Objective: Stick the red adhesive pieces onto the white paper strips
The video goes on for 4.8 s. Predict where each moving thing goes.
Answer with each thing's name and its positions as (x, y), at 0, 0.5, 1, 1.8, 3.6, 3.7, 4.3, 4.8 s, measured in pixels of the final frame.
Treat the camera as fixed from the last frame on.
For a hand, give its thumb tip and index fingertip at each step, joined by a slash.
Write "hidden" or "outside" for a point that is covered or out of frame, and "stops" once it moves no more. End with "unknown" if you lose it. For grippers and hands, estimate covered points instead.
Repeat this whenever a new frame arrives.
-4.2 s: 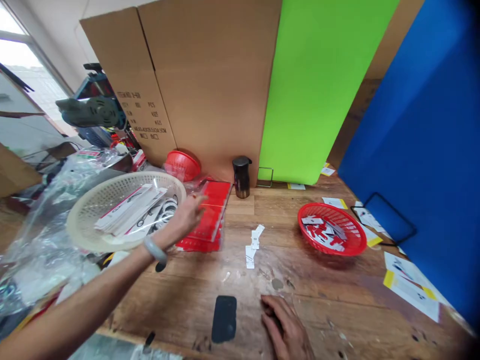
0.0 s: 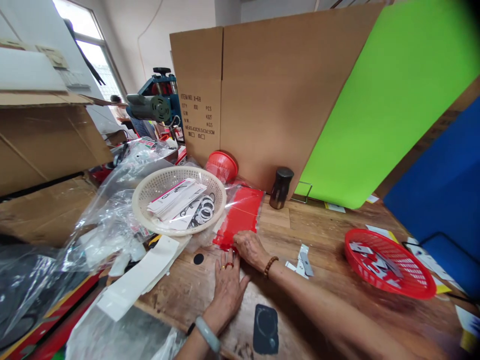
clear sheet of red adhesive pieces: (239, 218) (236, 253) (278, 299) (315, 340) (300, 321) (301, 321) (300, 328) (299, 317)
empty clear plastic film: (231, 290) hidden hidden (224, 295) (175, 186) stops
right hand: (235, 242)/(236, 247) (233, 304)/(237, 309) (355, 356)/outside outside (398, 353)/(370, 335) (405, 353)/(375, 329) outside/(369, 357) (327, 280)/(323, 280)

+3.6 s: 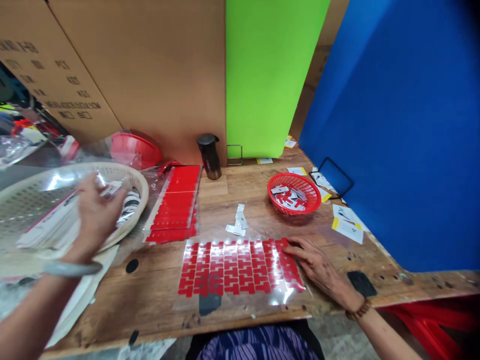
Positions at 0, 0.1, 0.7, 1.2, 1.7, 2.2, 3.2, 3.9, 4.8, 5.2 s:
clear sheet of red adhesive pieces: (239, 268) (239, 268) (230, 279) (216, 278) (216, 278) (216, 278) (216, 278) (216, 278) (216, 278) (216, 266)
white paper strip: (244, 222) (244, 222) (244, 222) (244, 222) (245, 222) (247, 272) (250, 276) (254, 232) stops
left hand: (130, 186)/(106, 172) (178, 225)/(172, 205) (218, 288)/(216, 261) (210, 287)/(208, 262) (206, 289)/(205, 263) (245, 270)/(242, 265) (256, 274)/(251, 273) (259, 228)/(254, 228) stops
right hand: (299, 255)/(284, 252) (303, 252)/(287, 246) (290, 284)/(282, 268) (252, 228)/(251, 229) (250, 220)/(247, 224) (250, 269)/(251, 273) (265, 284)/(256, 268) (270, 241)/(267, 244) (272, 248)/(269, 256) (276, 254)/(276, 261)

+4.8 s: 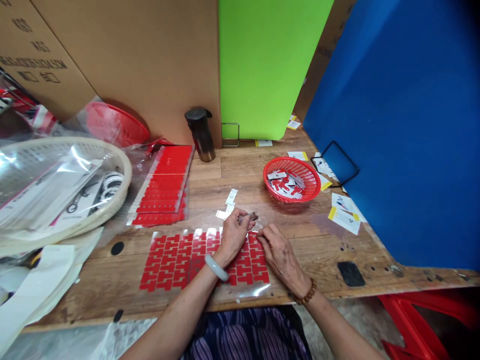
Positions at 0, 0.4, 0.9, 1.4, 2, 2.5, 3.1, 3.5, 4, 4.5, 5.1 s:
white paper strip: (247, 219) (247, 219) (244, 220) (236, 252) (229, 262) (232, 262) (233, 260) (233, 261) (233, 261) (233, 260) (230, 258)
red adhesive piece: hidden (255, 241) (271, 241) (248, 252) (240, 264) (240, 264) (240, 262) stops
left hand: (252, 215)/(249, 216) (251, 215)/(249, 216) (249, 218)/(245, 215) (232, 251)/(233, 245) (237, 270)/(236, 254) (240, 270)/(240, 255) (240, 268)/(241, 254) (240, 262)/(240, 254) (237, 264)/(240, 253) (237, 260)/(239, 253) (242, 259)/(236, 251)
right hand: (263, 236)/(259, 243) (266, 242)/(265, 249) (276, 242)/(284, 245) (254, 251)/(258, 253) (248, 262)/(251, 264) (249, 262)/(248, 264) (249, 260)/(249, 262) (250, 260)/(249, 262) (250, 261)/(249, 262) (250, 259)/(249, 262) (247, 260)/(246, 265)

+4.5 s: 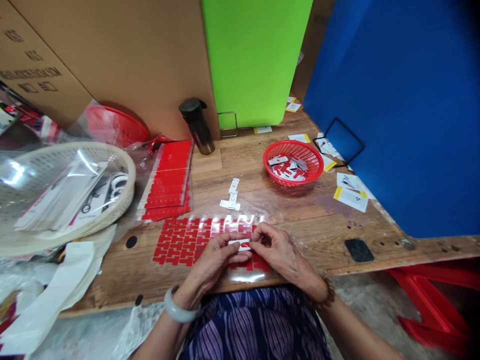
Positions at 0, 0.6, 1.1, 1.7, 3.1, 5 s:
white paper strip: (239, 244) (236, 242) (238, 241) (237, 238) (236, 242) (293, 175)
left hand: (243, 244)/(244, 237) (247, 242)/(242, 236) (248, 243)/(243, 236) (247, 240)/(241, 232) (244, 244)/(239, 236) (239, 259)/(238, 241)
right hand: (255, 242)/(255, 244) (253, 243)/(252, 247) (256, 240)/(252, 244) (251, 239)/(252, 239) (253, 240)/(249, 244) (303, 187)/(300, 181)

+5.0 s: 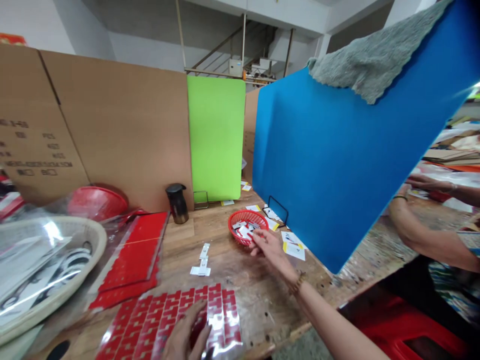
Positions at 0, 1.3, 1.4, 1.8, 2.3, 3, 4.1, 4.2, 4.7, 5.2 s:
white paper strip: (203, 263) (216, 256) (221, 262) (214, 303) (226, 334) (230, 329) (236, 304) stops
left hand: (209, 329)/(208, 307) (236, 337)/(230, 305) (227, 327)/(223, 300) (217, 300)/(219, 312) (229, 322)/(233, 341) (232, 323)/(230, 338) (238, 298)/(237, 296) stops
right hand: (253, 239)/(252, 237) (221, 250)/(220, 261) (226, 256)/(225, 266) (219, 311)/(222, 323) (230, 313)/(224, 312) (253, 317)/(250, 301) (252, 322)/(249, 325) (252, 322)/(249, 326) (254, 322)/(251, 310) (251, 318)/(247, 323)

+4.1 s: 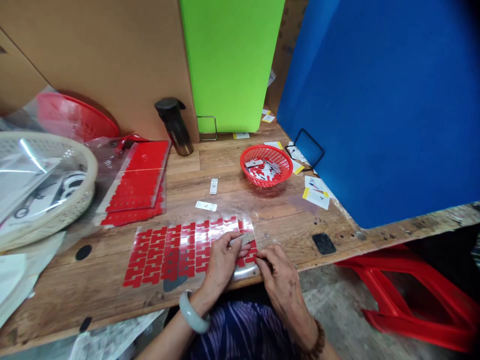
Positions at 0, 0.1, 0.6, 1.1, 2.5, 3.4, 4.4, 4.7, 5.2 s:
white paper strip: (242, 239) (243, 239) (241, 239) (242, 239) (229, 261) (231, 262) (219, 258) stops
red adhesive piece: hidden hidden hidden (253, 253) (233, 260) (233, 259) (229, 257) stops
left hand: (245, 238)/(244, 235) (245, 237)/(245, 235) (245, 237)/(244, 235) (245, 237)/(244, 236) (231, 259)/(233, 254) (234, 257)/(236, 254) (231, 259)/(225, 250) stops
right hand: (258, 260)/(254, 260) (258, 259)/(254, 261) (260, 260)/(258, 249) (258, 258)/(252, 260) (240, 257)/(242, 262) (241, 256)/(240, 260) (238, 257)/(236, 261) stops

